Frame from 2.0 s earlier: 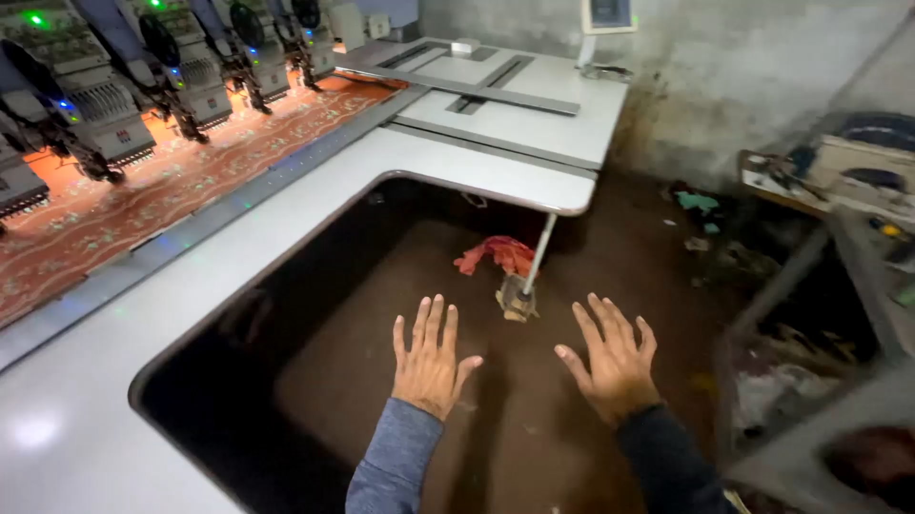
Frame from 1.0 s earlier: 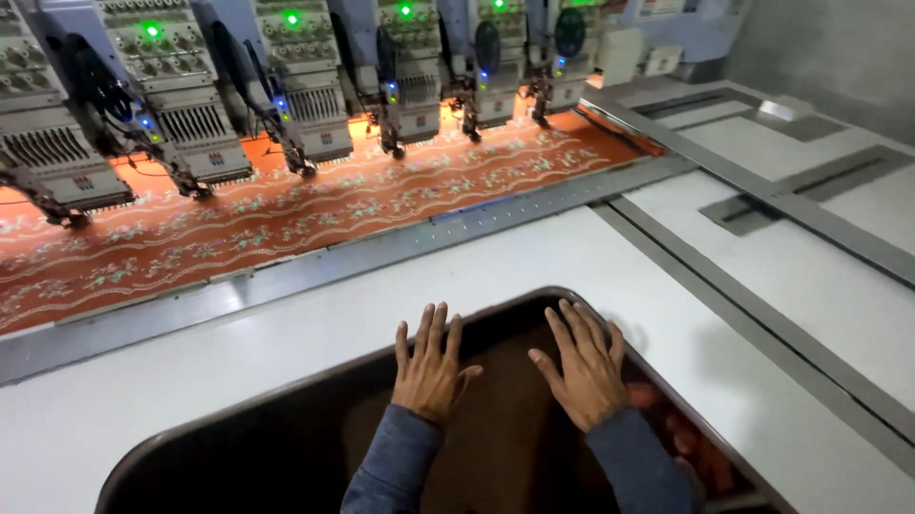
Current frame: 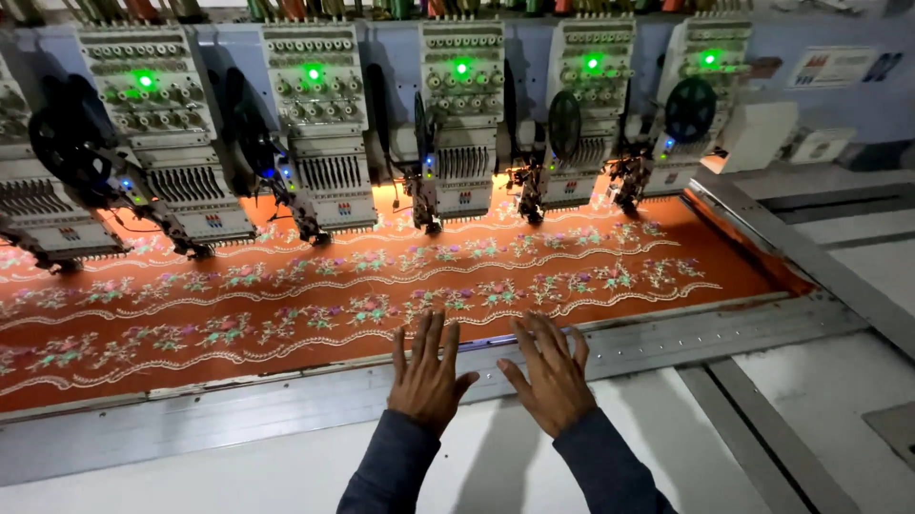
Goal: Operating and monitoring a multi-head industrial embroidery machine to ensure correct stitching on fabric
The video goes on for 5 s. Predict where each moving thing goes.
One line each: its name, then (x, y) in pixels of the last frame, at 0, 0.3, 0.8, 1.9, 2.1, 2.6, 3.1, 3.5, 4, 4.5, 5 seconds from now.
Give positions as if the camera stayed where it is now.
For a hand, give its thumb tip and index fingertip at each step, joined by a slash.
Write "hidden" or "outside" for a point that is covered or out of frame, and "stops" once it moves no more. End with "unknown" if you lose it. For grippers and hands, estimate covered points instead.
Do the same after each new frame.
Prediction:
bunch of loose pale threads: hidden hidden hidden hidden hidden hidden hidden hidden (451, 216) (450, 221) (455, 242)
left hand: (477, 374)/(455, 324) (500, 332)/(484, 283) (506, 285)/(500, 238) (460, 274)/(447, 246) (461, 278)/(449, 254) (461, 272)/(451, 248) (461, 273)/(452, 248) (461, 272)/(453, 248) (460, 270)/(452, 247) (450, 234)/(449, 231) (456, 246)/(452, 245)
right hand: (501, 363)/(511, 323) (523, 311)/(529, 276) (522, 256)/(529, 233) (463, 261)/(465, 249) (457, 240)/(456, 233) (459, 219)/(464, 219) (447, 216)/(445, 211) (445, 216)/(448, 209) (450, 214)/(462, 211) (453, 214)/(462, 215) (457, 234)/(455, 235)

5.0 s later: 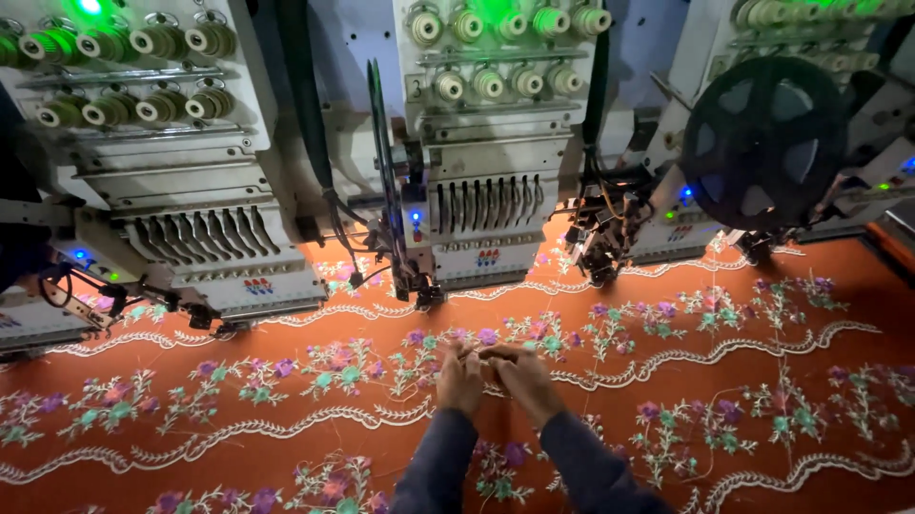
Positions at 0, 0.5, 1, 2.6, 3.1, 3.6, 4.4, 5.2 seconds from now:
bunch of loose pale threads: (476, 354) (478, 373) (491, 389) hidden hidden (449, 433) (567, 431) (790, 424)
left hand: (476, 353)/(467, 343) (472, 369)/(481, 357) (490, 411)/(497, 404) unknown
right hand: (481, 357)/(477, 352) (496, 396)/(490, 406) (486, 396)/(482, 393) (475, 317)/(464, 324) (457, 277)/(467, 282) (478, 289)/(473, 285) (580, 411)/(589, 432) (849, 429)/(838, 417)

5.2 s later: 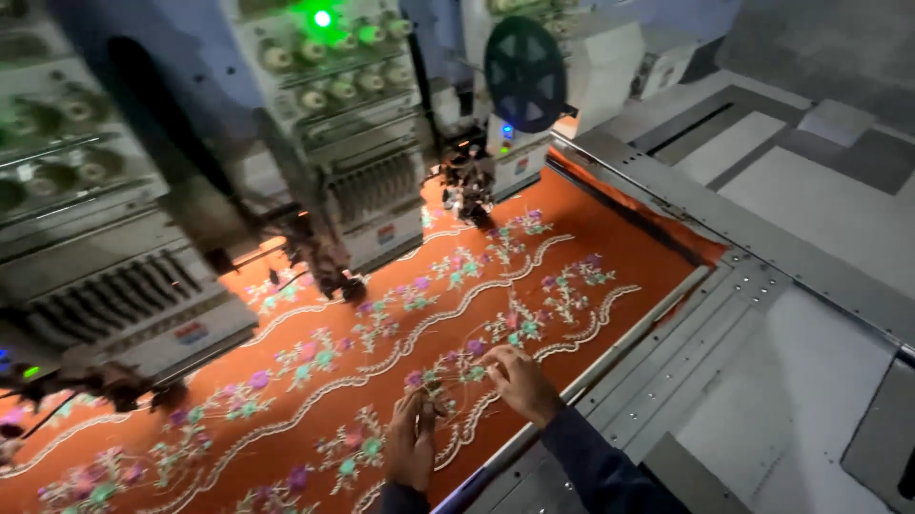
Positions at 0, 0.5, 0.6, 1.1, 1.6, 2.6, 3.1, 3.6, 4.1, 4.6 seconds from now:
bunch of loose pale threads: (439, 388) (494, 355) (495, 359) (343, 441) outside outside outside outside outside outside
left hand: (428, 404)/(441, 414) (500, 368)/(500, 360) (496, 369)/(499, 364) (350, 446)/(357, 448) outside outside outside outside outside outside
right hand: (488, 369)/(484, 361) (520, 358)/(518, 332) (520, 360)/(517, 335) (406, 430)/(409, 396) outside/(271, 505) outside/(213, 510) outside outside (57, 504)/(66, 496) (54, 475)/(62, 475)

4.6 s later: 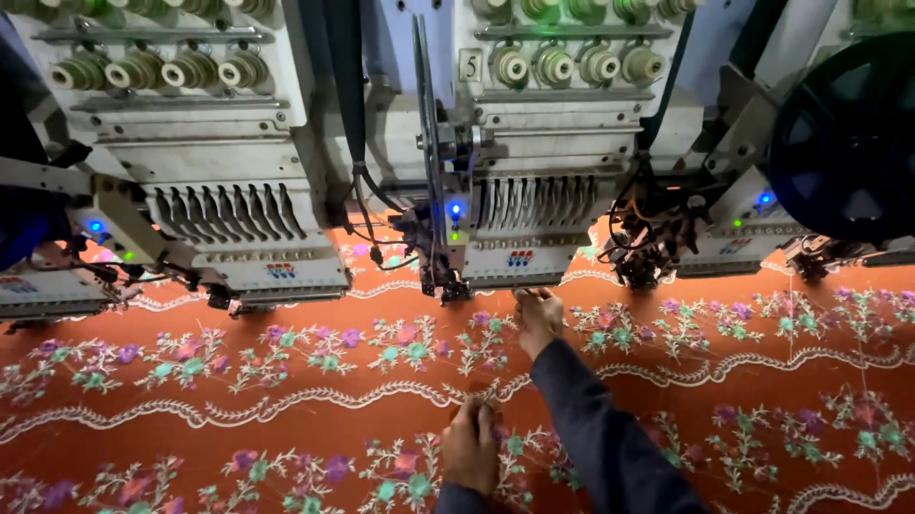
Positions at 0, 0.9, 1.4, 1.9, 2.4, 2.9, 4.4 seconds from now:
bunch of loose pale threads: (482, 403) (520, 363) (522, 407) (496, 400) (490, 407) (495, 408) (479, 411)
left hand: (484, 408)/(491, 408) (510, 344)/(521, 346) (526, 426)/(533, 395) (497, 421)/(502, 404) (490, 419)/(494, 424) (493, 418)/(501, 421) (469, 419)/(484, 416)
right hand: (518, 293)/(531, 296) (528, 402)/(538, 396) (545, 281)/(522, 274) (526, 296)/(537, 298) (508, 296)/(511, 292) (488, 288)/(487, 285) (502, 436)/(510, 442)

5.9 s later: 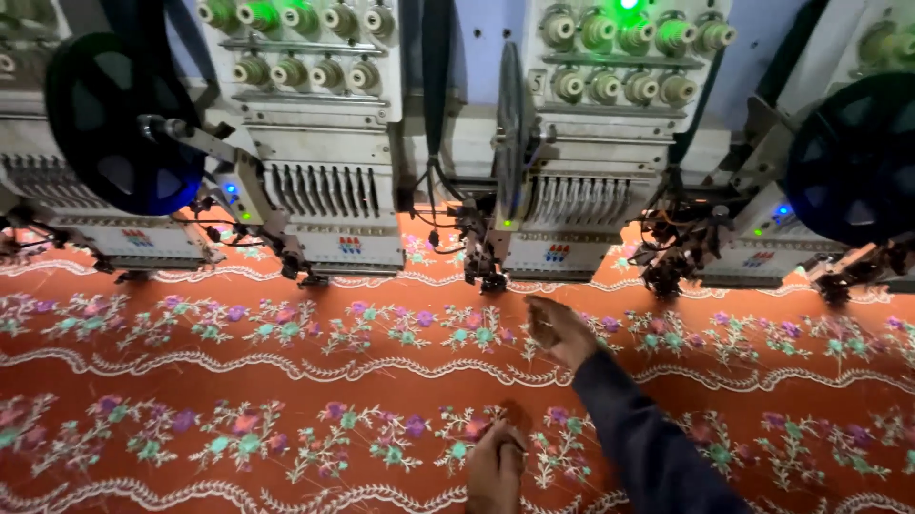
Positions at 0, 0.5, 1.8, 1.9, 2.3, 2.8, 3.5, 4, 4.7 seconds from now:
bunch of loose pale threads: (509, 431) (531, 456) (523, 454) (506, 451) (507, 420) (445, 395) (439, 409) (351, 403) (367, 395)
left hand: (507, 448)/(525, 450) (530, 465)/(545, 482) (511, 470)/(527, 454) (504, 465)/(521, 464) (500, 424)/(516, 426) (433, 372)/(444, 369) (438, 418)/(448, 425) (344, 404)/(362, 403) (372, 405)/(379, 402)
right hand: (533, 301)/(530, 302) (534, 303)/(526, 305) (537, 293)/(531, 275) (541, 290)/(536, 273) (518, 332)/(512, 317) (467, 414)/(463, 418) (446, 397)/(446, 404) (420, 360)/(417, 355) (393, 324)/(393, 321)

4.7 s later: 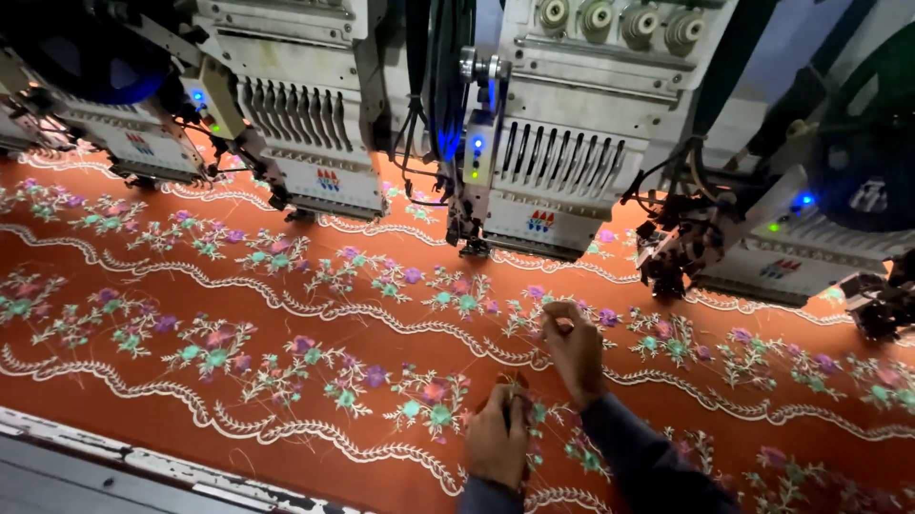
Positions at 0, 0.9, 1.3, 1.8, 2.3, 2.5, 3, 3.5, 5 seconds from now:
bunch of loose pale threads: (512, 387) (507, 390) (509, 395) (507, 338) (534, 342) (506, 350) (526, 385) (514, 369) (525, 388)
left hand: (518, 399)/(524, 397) (515, 398)/(521, 398) (510, 397)/(519, 400) (500, 345)/(508, 338) (521, 334)/(527, 337) (484, 350)/(501, 342) (516, 390)/(534, 397) (511, 378)/(524, 383) (516, 397)/(531, 400)
right hand: (545, 317)/(543, 313) (509, 261)/(521, 259) (515, 289)/(525, 284) (537, 344)/(540, 337) (541, 402)/(524, 397) (529, 387)/(521, 381) (502, 257)/(509, 261) (511, 236)/(510, 233) (505, 254)/(500, 236)

